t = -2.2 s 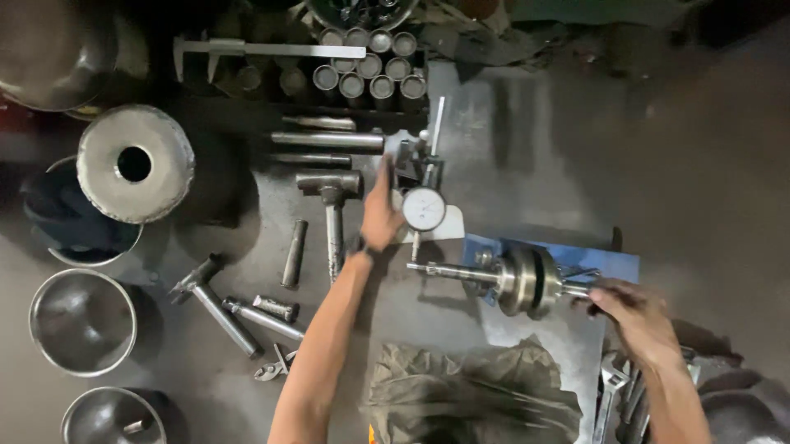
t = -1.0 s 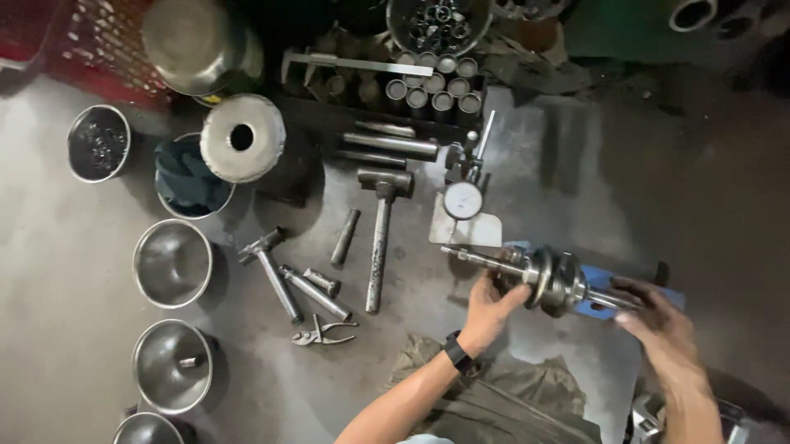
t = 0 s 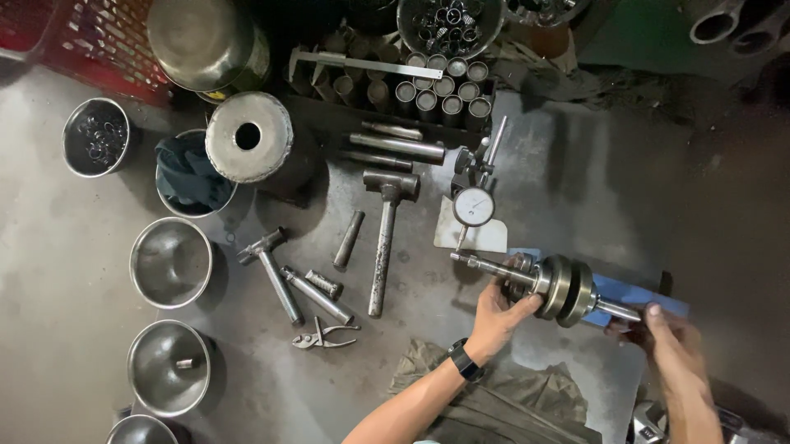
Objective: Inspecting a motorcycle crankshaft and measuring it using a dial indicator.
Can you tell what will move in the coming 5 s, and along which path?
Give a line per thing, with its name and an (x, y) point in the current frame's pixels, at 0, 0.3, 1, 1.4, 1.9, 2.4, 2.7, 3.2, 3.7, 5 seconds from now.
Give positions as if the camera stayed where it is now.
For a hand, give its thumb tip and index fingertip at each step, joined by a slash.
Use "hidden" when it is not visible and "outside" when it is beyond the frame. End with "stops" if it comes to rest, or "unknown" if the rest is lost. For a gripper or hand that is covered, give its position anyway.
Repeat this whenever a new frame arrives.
right hand: (646, 309)/(632, 310) (631, 318)/(629, 317) (637, 309)/(627, 319) (627, 325)/(631, 302) (634, 306)/(625, 318) (635, 315)/(635, 300) (634, 307)/(625, 316) (634, 317)/(632, 304) stops

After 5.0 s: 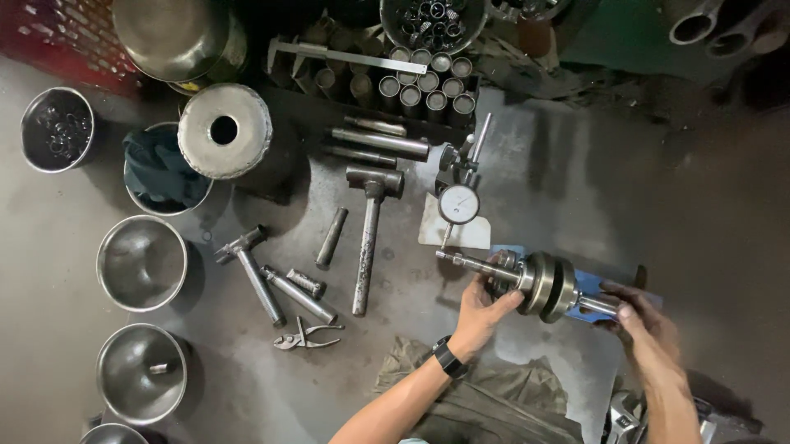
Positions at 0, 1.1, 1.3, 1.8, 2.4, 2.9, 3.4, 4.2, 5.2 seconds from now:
right hand: (613, 310)/(611, 294) (602, 315)/(607, 302) (598, 320)/(609, 296) (618, 302)/(620, 310) (602, 322)/(612, 291) (610, 303)/(600, 313) (601, 321)/(609, 294) (615, 311)/(607, 316) (630, 306)/(612, 316)

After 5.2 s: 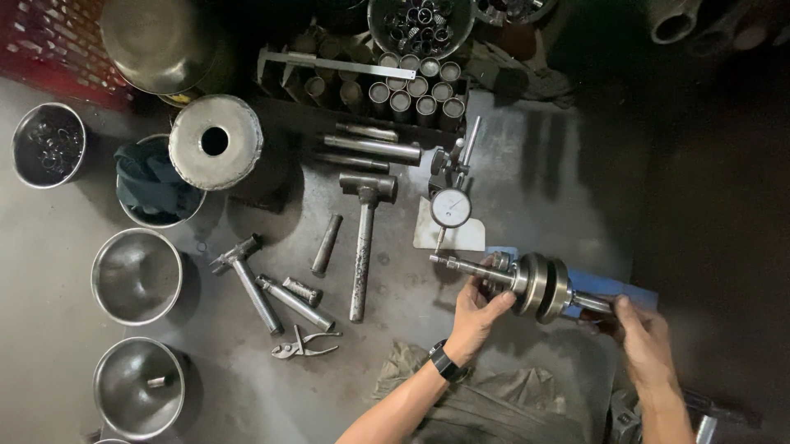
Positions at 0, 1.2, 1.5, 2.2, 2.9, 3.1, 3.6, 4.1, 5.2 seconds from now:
steel motorcycle crankshaft: (539, 289) (553, 310) stops
dial indicator on magnetic stand: (451, 201) (453, 220) (455, 222) (456, 222) (453, 221) stops
left hand: (509, 295)/(496, 258) (433, 193)/(433, 146) stops
right hand: (619, 298)/(602, 308) (664, 296)/(627, 298) (666, 300)/(627, 303) (634, 312)/(629, 327) (622, 332)/(622, 324) (615, 330)/(620, 311) (643, 311)/(621, 330) (623, 333)/(624, 327) (621, 327)/(622, 330)

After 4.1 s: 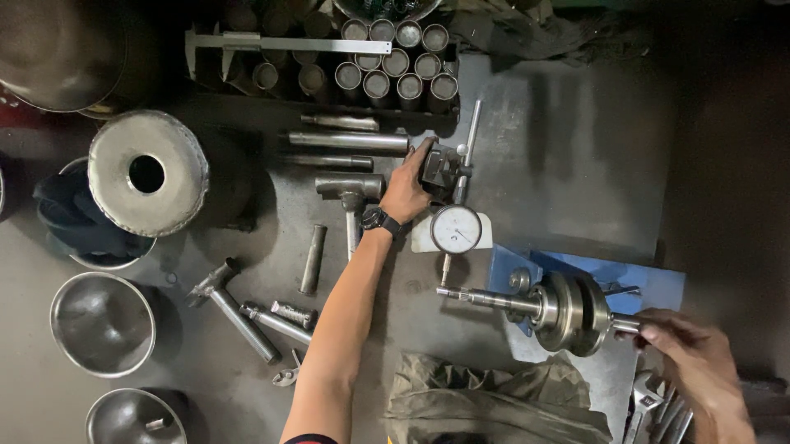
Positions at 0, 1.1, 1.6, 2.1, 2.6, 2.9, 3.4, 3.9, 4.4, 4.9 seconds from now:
steel motorcycle crankshaft: (570, 312) (568, 312) (567, 310) (569, 310) (568, 309) (569, 308) (569, 309) (554, 302) (546, 345) outside
dial indicator on magnetic stand: (456, 222) (455, 221) (454, 222) (454, 221) (452, 222) (453, 222) (455, 224) (484, 228) stops
left hand: (439, 187)/(432, 135) (436, 189)/(431, 135) (434, 188)/(430, 135) (436, 191)/(431, 136) (434, 187)/(429, 135) (437, 190)/(429, 135) (435, 189)/(430, 135) (425, 245)/(402, 219) (485, 317)/(500, 324) (580, 321)/(623, 363)
right hand: (646, 333)/(646, 323) (644, 326)/(643, 326) (641, 336)/(644, 302) (660, 317)/(648, 326) (643, 335)/(645, 312) (658, 313)/(639, 322) (638, 338)/(644, 316) (629, 332)/(634, 310) (619, 368)/(622, 356) (759, 436)/(714, 373)

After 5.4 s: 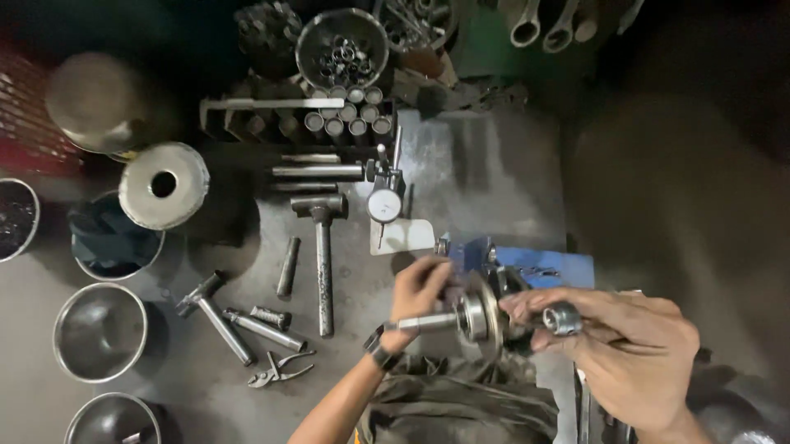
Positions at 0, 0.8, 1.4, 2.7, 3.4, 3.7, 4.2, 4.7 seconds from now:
steel motorcycle crankshaft: (496, 314) (459, 276) (458, 272) (451, 274) (451, 278) stops
left hand: (453, 270)/(458, 268) (424, 281)/(424, 263) (422, 277)/(423, 259) (426, 282)/(411, 253) (426, 285)/(411, 255) (426, 285)/(412, 255) (426, 287)/(411, 256) (426, 292)/(409, 257)
right hand: (543, 325)/(538, 290) (481, 282)/(480, 259) (472, 284)/(473, 260) (538, 283)/(534, 283) (539, 281)/(532, 286) (536, 295)/(535, 287) (537, 284)/(533, 290) (542, 296)/(541, 278)

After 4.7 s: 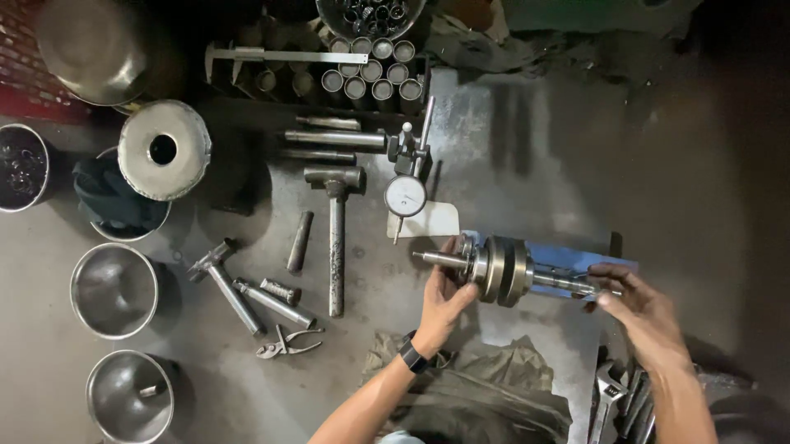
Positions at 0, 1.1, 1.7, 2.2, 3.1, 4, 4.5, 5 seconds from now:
steel motorcycle crankshaft: (502, 271) (507, 289) (513, 293) (513, 299) (511, 298) (513, 300) (511, 294) (507, 297)
dial indicator on magnetic stand: (405, 190) (440, 206) (459, 211) (458, 215) (457, 216) (456, 216) (455, 217) (454, 209)
left hand: (471, 284)/(453, 240) (428, 180)/(422, 130) (442, 191)/(434, 137) (440, 190)/(436, 141) (440, 190)/(434, 140) stops
right hand: (597, 299)/(598, 279) (648, 280)/(611, 280) (660, 282)/(623, 284) (626, 295)/(617, 299) (614, 304)/(607, 305) (625, 303)/(613, 304) (608, 316)/(609, 289) (608, 312)/(614, 303)

